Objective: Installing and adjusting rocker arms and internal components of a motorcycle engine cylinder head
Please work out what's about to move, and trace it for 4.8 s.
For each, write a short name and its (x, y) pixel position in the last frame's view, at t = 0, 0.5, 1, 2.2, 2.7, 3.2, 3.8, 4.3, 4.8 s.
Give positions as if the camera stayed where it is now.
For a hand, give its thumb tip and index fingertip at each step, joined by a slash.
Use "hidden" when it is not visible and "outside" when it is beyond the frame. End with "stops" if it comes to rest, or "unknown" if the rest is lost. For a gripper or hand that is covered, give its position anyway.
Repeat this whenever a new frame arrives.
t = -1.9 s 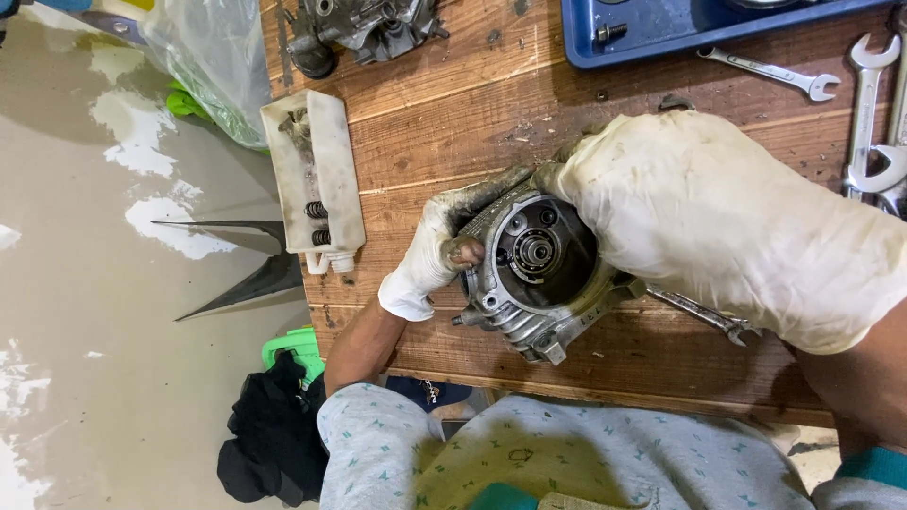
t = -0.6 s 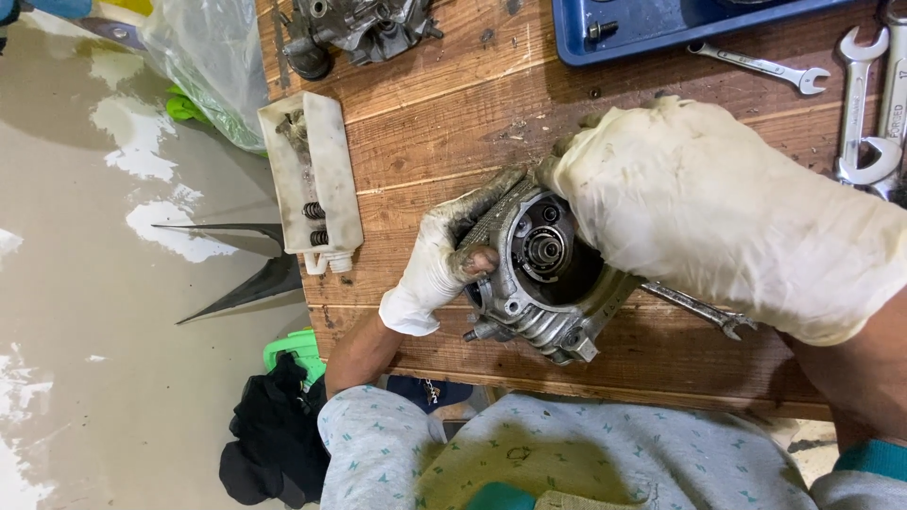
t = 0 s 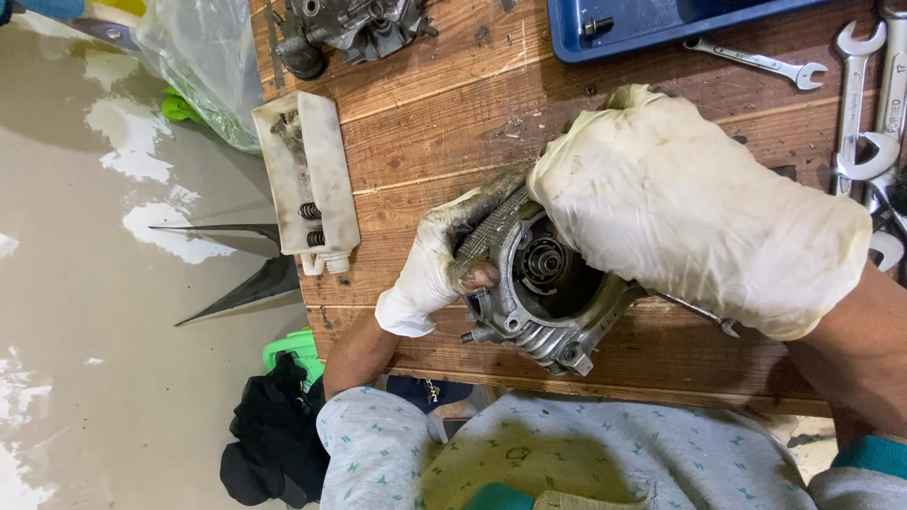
motorcycle cylinder head: (550, 279) (542, 278) (521, 269) (527, 276) (519, 269) (519, 271) (508, 251) stops
long threaded metal rod: hidden hidden hidden hidden hidden hidden (629, 218) (636, 218) (616, 200)
left hand: (489, 278)/(517, 183) (484, 277)/(515, 183) (451, 251)/(513, 173) (435, 271)/(510, 175) (432, 263)/(515, 173) (434, 268)/(510, 176) (419, 230)/(499, 159) (412, 233)/(493, 161) (409, 235)/(484, 157)
right hand: (600, 187)/(596, 200) (596, 193)/(588, 206) (558, 209)/(581, 205) (744, 202)/(743, 175) unknown

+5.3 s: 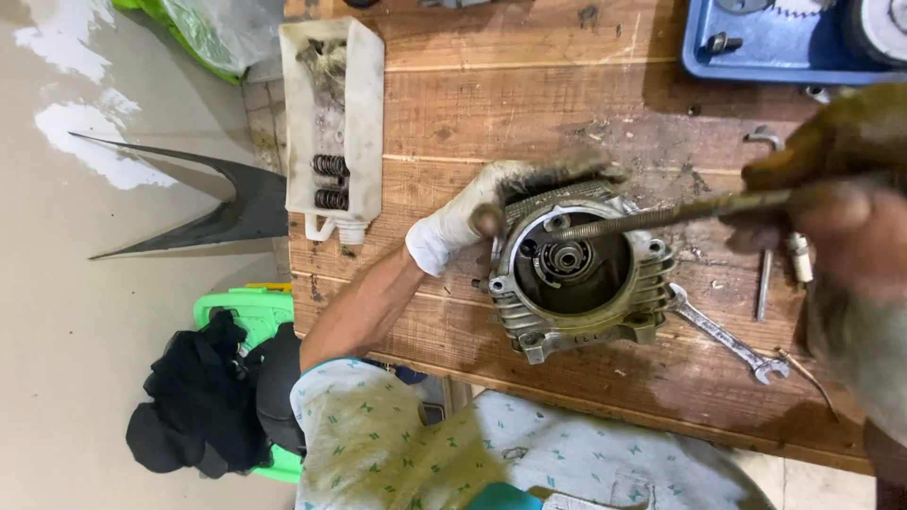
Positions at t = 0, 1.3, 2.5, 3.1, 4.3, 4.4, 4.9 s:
motorcycle cylinder head: (578, 265) (561, 288) stops
left hand: (490, 223)/(595, 155) (541, 257)/(542, 224) (508, 257)/(534, 209) (517, 266)/(524, 235) (515, 274)/(527, 235) (499, 284)/(528, 237) (529, 267)/(533, 235)
right hand: (789, 163)/(774, 174) (567, 233)/(561, 190) (611, 276)/(586, 234) (578, 284)/(527, 248) (628, 269)/(529, 260) (622, 293)/(517, 264) (557, 292)/(531, 239)

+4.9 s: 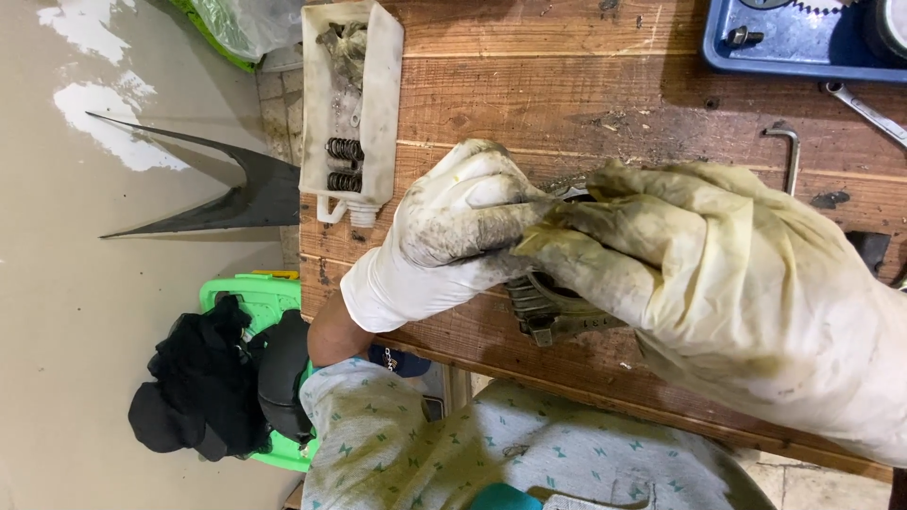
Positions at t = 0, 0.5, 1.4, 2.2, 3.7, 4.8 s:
left hand: (547, 248)/(552, 217) (556, 262)/(559, 225) (555, 263)/(565, 231) (556, 249)/(562, 243) (543, 257)/(548, 247) (567, 257)/(571, 234)
right hand: (572, 278)/(550, 221) (579, 312)/(538, 210) (556, 304)/(557, 221) (573, 253)/(575, 246) (590, 308)/(551, 279) (656, 304)/(626, 213)

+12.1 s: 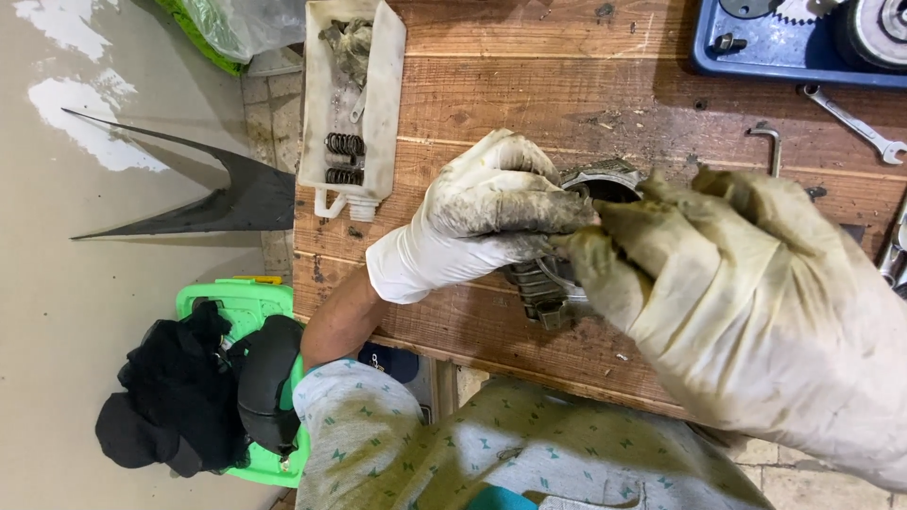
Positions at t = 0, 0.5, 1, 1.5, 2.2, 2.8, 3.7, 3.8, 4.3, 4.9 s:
long threaded metal rod: hidden hidden hidden (563, 242) hidden hidden (601, 247) (592, 253) (604, 251) (587, 251)
left hand: (567, 243)/(588, 212) (561, 247)/(572, 207) (550, 192)/(608, 152) (532, 312)/(590, 163) (554, 219)/(576, 188) (567, 250)/(598, 218) (558, 256)/(592, 240) (560, 253)/(588, 245) (553, 259)/(590, 239) (555, 264)/(588, 251)

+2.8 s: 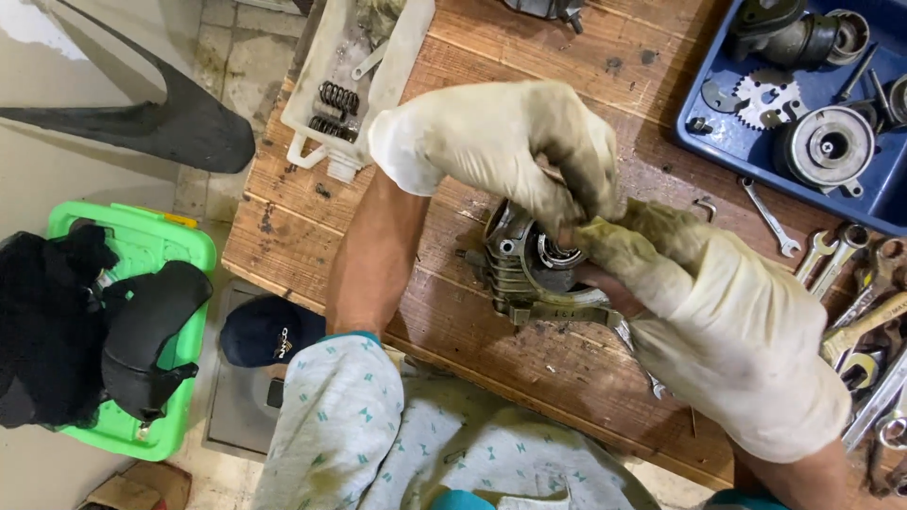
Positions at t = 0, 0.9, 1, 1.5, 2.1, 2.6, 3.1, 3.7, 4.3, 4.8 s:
left hand: (570, 244)/(605, 222) (562, 247)/(594, 240) (565, 244)/(590, 243) (559, 248)/(594, 239) (563, 252)/(596, 247) (570, 248)/(595, 241) (558, 271)/(594, 251) (560, 244)/(585, 229) (567, 257)/(584, 245) (585, 191)/(625, 173)
right hand: (615, 252)/(593, 227) (577, 260)/(659, 252) (583, 295)/(657, 224) (605, 268)/(645, 254) (627, 274)/(608, 236) (661, 269)/(568, 237) (594, 272)/(602, 239) (591, 260)/(612, 229) (584, 306)/(633, 215) (640, 286)/(597, 246)

